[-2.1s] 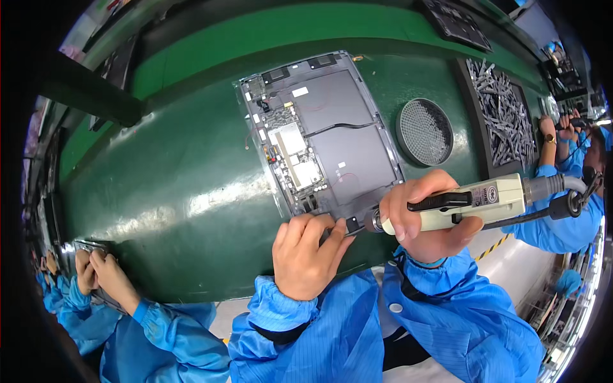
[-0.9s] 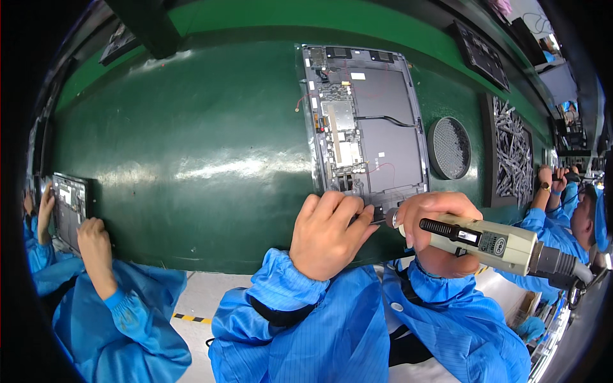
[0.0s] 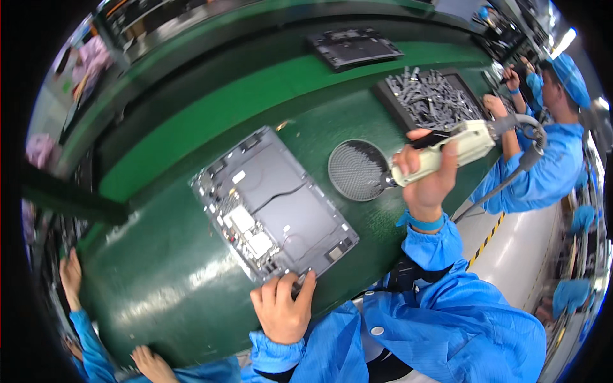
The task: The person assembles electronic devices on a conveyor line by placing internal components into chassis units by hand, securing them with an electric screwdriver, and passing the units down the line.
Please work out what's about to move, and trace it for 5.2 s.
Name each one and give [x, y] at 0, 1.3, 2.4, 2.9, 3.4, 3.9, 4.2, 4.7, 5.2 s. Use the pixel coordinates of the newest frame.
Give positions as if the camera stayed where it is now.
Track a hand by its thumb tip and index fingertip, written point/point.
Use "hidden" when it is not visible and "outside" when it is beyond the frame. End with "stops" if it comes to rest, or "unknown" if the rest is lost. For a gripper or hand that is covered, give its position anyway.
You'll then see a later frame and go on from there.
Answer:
cream electric screwdriver: [446, 153] [432, 186] [280, 320] [443, 170] stops
open gray tablet chassis: [274, 209] [274, 209] [274, 209] [274, 209] [277, 206] [198, 107] [171, 112] stops
open gray tablet chassis: [354, 48] [354, 48] [354, 48] [354, 48] [354, 48] [354, 48] [354, 48] [317, 55] [304, 77]
left hand: [305, 289]/[311, 275] [309, 287]/[301, 273] [309, 285]/[298, 270] [286, 272]/[252, 258] [276, 265]/[267, 268] [178, 149]/[175, 152] [214, 141]/[207, 136] [272, 81]/[252, 94] [262, 107]/[267, 110]
right hand: [454, 142]/[414, 138] [477, 171]/[412, 157] [327, 310]/[294, 277] [440, 172]/[441, 157] [345, 240]/[347, 203] [356, 232]/[348, 210] [357, 222]/[353, 208] [351, 226]/[348, 211] [348, 223]/[345, 210]

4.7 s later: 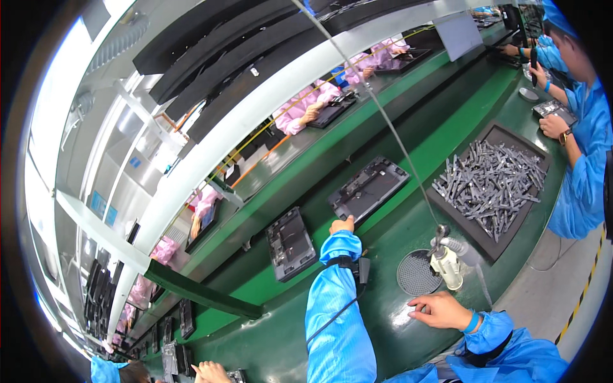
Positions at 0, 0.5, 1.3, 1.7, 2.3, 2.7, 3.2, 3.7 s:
open gray tablet chassis: [369, 190] [357, 221] [356, 315] [361, 310] stops
small black speaker module: hidden [349, 220] [361, 323] [372, 321] [374, 338] [370, 350] [364, 357] [372, 356]
left hand: [349, 214]/[339, 225] [341, 244]/[346, 243] [362, 373]/[360, 371] [362, 359]/[345, 349] [376, 352]/[363, 344] [372, 353]/[362, 347] [358, 362]/[351, 360] [350, 361]/[347, 361]
right hand: [411, 316]/[410, 305] [410, 314]/[410, 304] [392, 309]/[387, 298] [378, 325]/[370, 315] [377, 334]/[378, 330] [374, 345]/[374, 340] [376, 325]/[377, 320] [379, 352]/[377, 349]

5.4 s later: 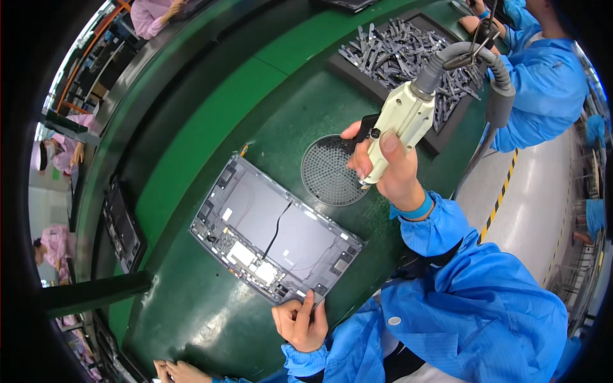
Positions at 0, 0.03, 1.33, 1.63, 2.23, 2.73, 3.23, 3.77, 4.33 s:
cream electric screwdriver: [398, 129] [398, 130] [338, 286] [361, 322] [424, 150] [413, 148] [406, 151] [426, 182] [316, 319]
left hand: [319, 303]/[311, 293] [319, 302]/[311, 293] [328, 292]/[317, 284] unknown
right hand: [389, 129]/[349, 131] [389, 128]/[349, 131] [387, 307]/[303, 275] [373, 356]/[314, 315] [444, 142]/[376, 132] [407, 152]/[364, 140] [400, 160]/[354, 152] [464, 185]/[374, 163] [351, 340]/[289, 299]

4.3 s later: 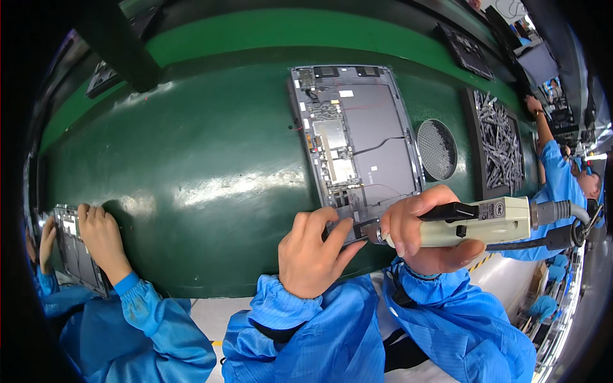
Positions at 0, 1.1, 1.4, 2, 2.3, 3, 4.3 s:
cream electric screwdriver: [465, 223] [507, 186] [494, 177] [486, 194] stops
open gray tablet chassis: [356, 146] [356, 146] [356, 146] [370, 145] [358, 139] [322, 33] [322, 33]
left hand: [352, 244]/[346, 222] [359, 241]/[342, 212] [363, 224]/[336, 176] [329, 220]/[308, 216] [297, 183]/[286, 177] [295, 97]/[293, 97] [321, 98]/[317, 95]
right hand: [491, 252]/[414, 200] [509, 175]/[487, 155] [487, 172]/[487, 159] [405, 204]/[414, 194] [399, 207]/[396, 189] [326, 199]/[330, 190] [346, 189]/[343, 183]

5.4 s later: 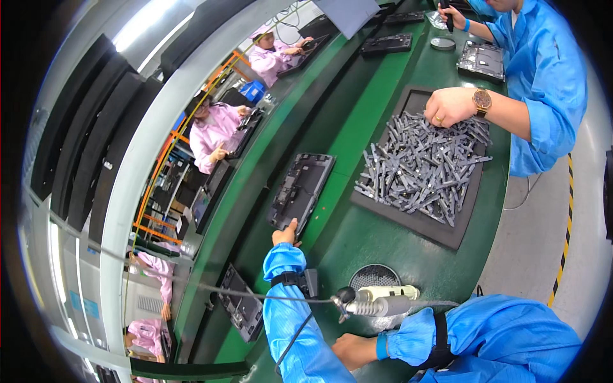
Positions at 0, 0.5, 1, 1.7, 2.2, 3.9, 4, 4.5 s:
open gray tablet chassis: [302, 192] [292, 226] [311, 348] [348, 348] stops
small black speaker module: hidden hidden [314, 340] [353, 356] [357, 358] outside outside outside
left hand: [296, 216]/[290, 230] [278, 251]/[279, 260] [357, 364]/[367, 356] outside outside/[364, 379] outside outside outside
right hand: [336, 365]/[339, 359] [337, 365]/[340, 358] [349, 344]/[351, 325] [364, 357]/[353, 352] [369, 356]/[355, 347] outside outside [386, 370]/[388, 369]

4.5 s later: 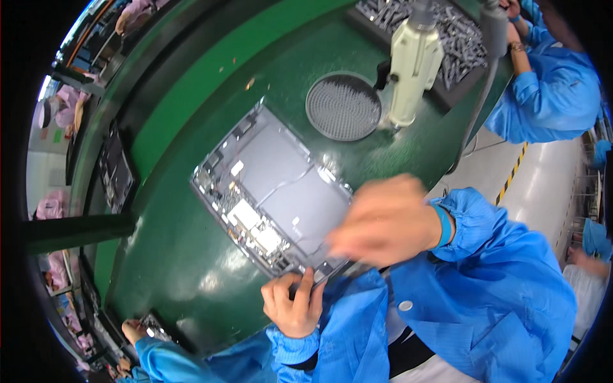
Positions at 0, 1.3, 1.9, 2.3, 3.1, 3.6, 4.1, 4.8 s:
cream electric screwdriver: [412, 72] [421, 75] [455, 159] [343, 275] [386, 232] [397, 152] [435, 88] [419, 84]
left hand: [319, 282]/[311, 270] [322, 276]/[308, 266] [331, 268]/[317, 258] [334, 264]/[319, 254] [343, 254]/[324, 244] [338, 249]/[322, 238] [317, 272]/[322, 263] [314, 278]/[300, 268]
right hand: [355, 234]/[364, 232] [383, 75]/[378, 77] [468, 135]/[404, 114] [350, 288]/[315, 241] [349, 249]/[346, 224] [392, 146]/[344, 129] [402, 74]/[380, 72] [384, 80]/[372, 79]

